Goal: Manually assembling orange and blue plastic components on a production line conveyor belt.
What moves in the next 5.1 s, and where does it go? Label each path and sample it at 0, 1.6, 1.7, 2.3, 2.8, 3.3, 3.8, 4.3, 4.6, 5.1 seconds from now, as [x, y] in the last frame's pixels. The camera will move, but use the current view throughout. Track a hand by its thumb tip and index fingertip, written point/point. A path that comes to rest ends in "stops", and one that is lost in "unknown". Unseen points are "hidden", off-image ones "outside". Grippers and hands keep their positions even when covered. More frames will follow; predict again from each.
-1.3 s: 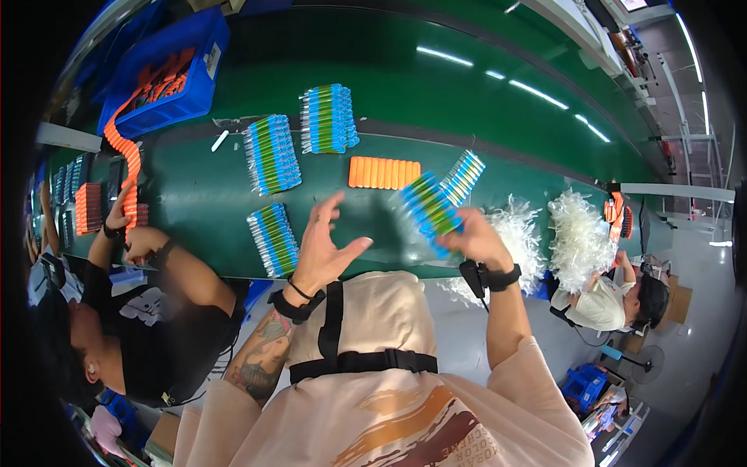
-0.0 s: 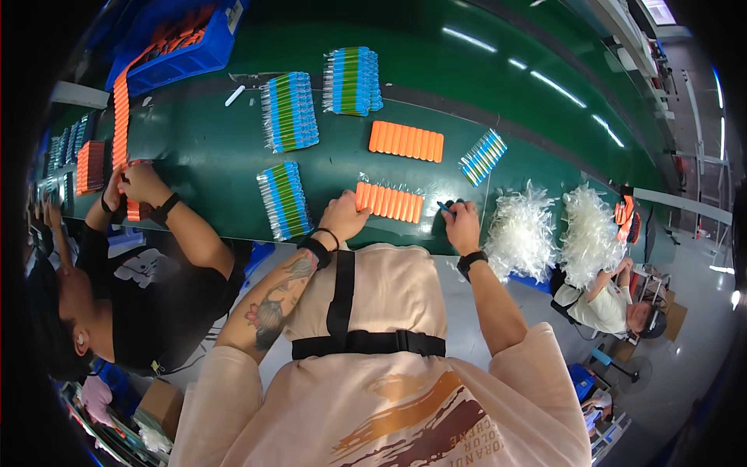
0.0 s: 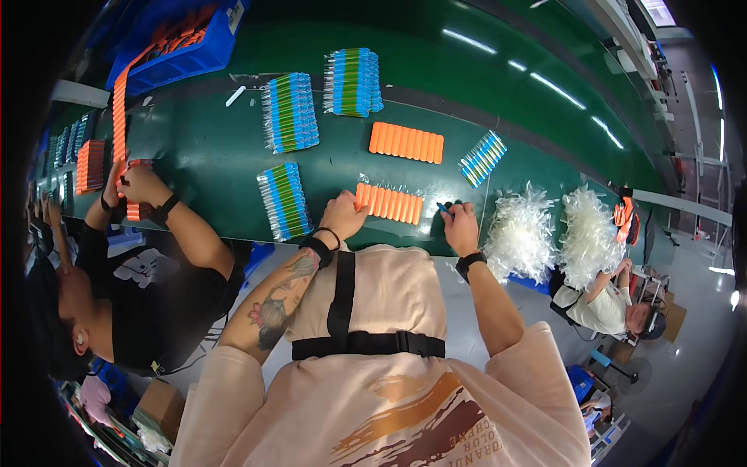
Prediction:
orange and blue-green sleeve strip: [389, 203] [387, 202] [389, 202] [393, 190] [397, 181] [398, 180] [394, 181] [394, 187] [390, 187] [395, 194]
left hand: [363, 210]/[353, 204] [371, 207]/[357, 201] [372, 207]/[358, 201] [376, 176]/[376, 177] [375, 168]/[374, 173] [376, 167]/[373, 172] [373, 167]/[372, 172] [372, 167]/[367, 164] [377, 188]/[380, 168] [373, 202]/[368, 200]
right hand: [445, 212]/[451, 205] [446, 208]/[448, 209] [443, 208]/[447, 209] [375, 182]/[380, 173] [383, 177]/[393, 173] [393, 183]/[404, 177] [414, 178]/[419, 178] [411, 177]/[422, 175] [405, 205]/[410, 182] [421, 207]/[419, 200]

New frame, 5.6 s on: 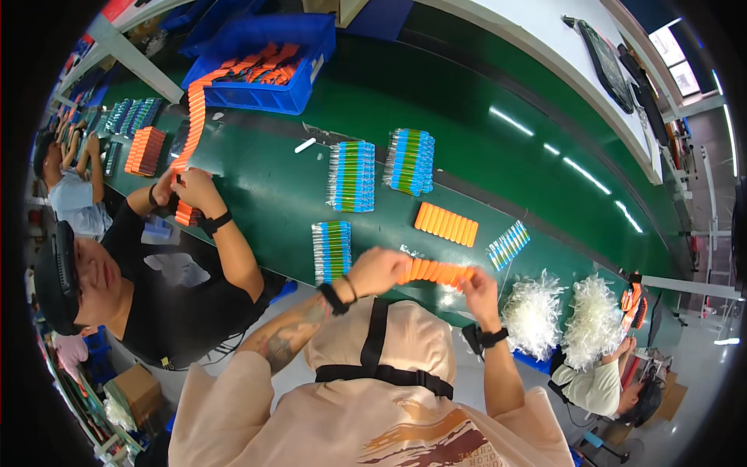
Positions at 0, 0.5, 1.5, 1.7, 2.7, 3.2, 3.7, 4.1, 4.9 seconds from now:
orange and blue-green sleeve strip: [438, 272] [447, 226] stops
clear plastic trimmings: [411, 252] [411, 252] [359, 268] [356, 270] [363, 268] [483, 301] [574, 303] hidden hidden
left hand: [410, 266]/[407, 269] [425, 210]/[420, 202] [410, 248]/[404, 245] [412, 250]/[407, 248] [411, 245]/[407, 245] [410, 247]/[405, 249] [397, 251]/[394, 248] stops
right hand: [461, 278]/[461, 275] [470, 231]/[477, 229] [414, 251]/[415, 249] [414, 249]/[414, 246] [411, 247]/[415, 249] [535, 283]/[524, 287] [569, 307]/[571, 308] [517, 299]/[520, 307] [492, 258]/[507, 266]

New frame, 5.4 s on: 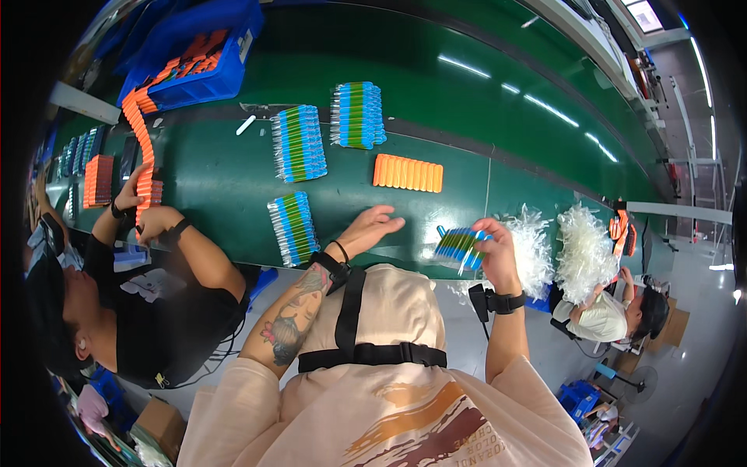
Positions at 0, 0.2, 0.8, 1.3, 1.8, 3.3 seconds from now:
orange and blue-green sleeve strip: [460, 248] [443, 254] [411, 235] [390, 226] [389, 227] [384, 228]
small blue cutter: [441, 232] [441, 232] hidden hidden hidden [395, 208]
left hand: [395, 222]/[391, 215] [411, 238]/[413, 232] [384, 221]/[391, 223] [352, 227]/[367, 221] [357, 242]/[362, 226] [365, 239]/[355, 245]
right hand: [478, 245]/[476, 226] [466, 256]/[457, 231] [446, 238]/[441, 233] [426, 239]/[419, 233] [422, 247]/[419, 239] [399, 218]/[401, 216]

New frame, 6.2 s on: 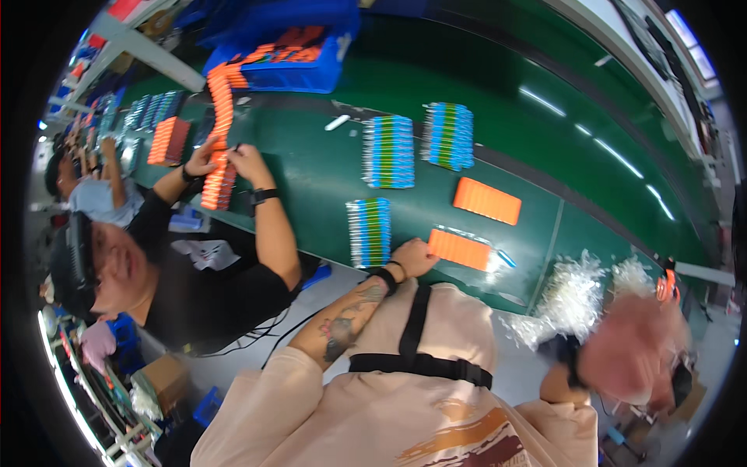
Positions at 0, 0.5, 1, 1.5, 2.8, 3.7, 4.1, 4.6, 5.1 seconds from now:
orange and blue-green sleeve strip: [460, 249] [466, 251] [466, 251] [465, 250] [460, 252] [468, 235] [454, 224] stops
small blue cutter: [505, 258] [509, 260] [509, 259] [500, 248] hidden hidden [517, 247] stops
left hand: [438, 257]/[426, 259] [440, 254]/[430, 257] [441, 253]/[430, 257] [441, 255]/[434, 256] [444, 260]/[434, 265] [448, 230]/[444, 227] [446, 224]/[441, 232] [446, 224]/[440, 232] [451, 226]/[448, 232]
right hand: [604, 260]/[593, 247] [514, 261]/[521, 260] [512, 260]/[519, 261] [505, 249]/[509, 250] [461, 239]/[463, 238] [490, 242]/[494, 236] [453, 230]/[454, 226] [453, 233]/[459, 231] [461, 238]/[469, 234]

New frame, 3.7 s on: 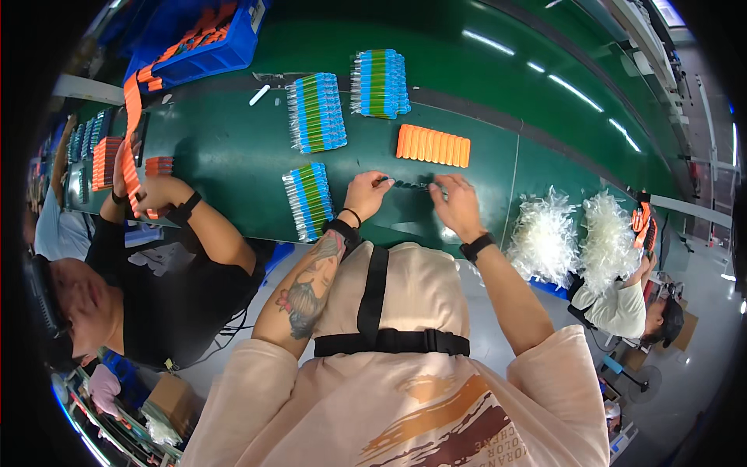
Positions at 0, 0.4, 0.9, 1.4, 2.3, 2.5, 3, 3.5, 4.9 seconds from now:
orange and blue-green sleeve strip: [411, 184] [394, 175] [395, 175] [401, 177] [404, 178] [404, 181] [405, 180] [410, 181] [413, 183]
right hand: [436, 188]/[440, 181] [394, 182]/[395, 177] [394, 185]/[401, 181] [404, 188]/[412, 182] [410, 191]/[422, 183] [411, 192]/[424, 184] [412, 191]/[427, 184] [421, 190]/[434, 185] [421, 182]/[441, 183]

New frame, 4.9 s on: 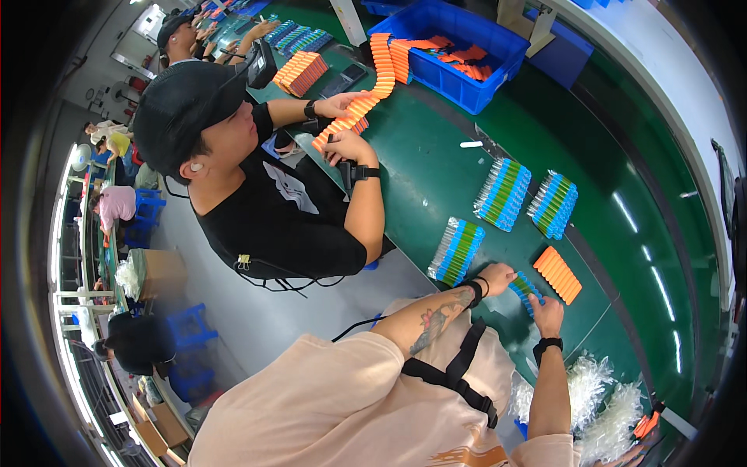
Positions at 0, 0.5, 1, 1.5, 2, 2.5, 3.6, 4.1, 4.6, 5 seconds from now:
orange and blue-green sleeve strip: [526, 292] [524, 294] [527, 290] [530, 290] [530, 294] [524, 294] [537, 303] [561, 276] stops
left hand: [517, 275]/[507, 280] [514, 274]/[507, 279] [510, 292]/[519, 264] [511, 286]/[526, 271] [515, 282]/[525, 274] [507, 297]/[505, 290] [530, 284]/[521, 281] [552, 260]/[549, 246] [536, 273]/[557, 246] [525, 267]/[519, 264]
right hand: [533, 295]/[542, 306] [531, 291]/[539, 305] [528, 315]/[541, 299] [534, 313]/[539, 303] [535, 311]/[538, 305] [533, 317]/[534, 310] [554, 316]/[552, 322] [573, 290]/[582, 291] [557, 303]/[581, 279] [513, 299]/[525, 282]

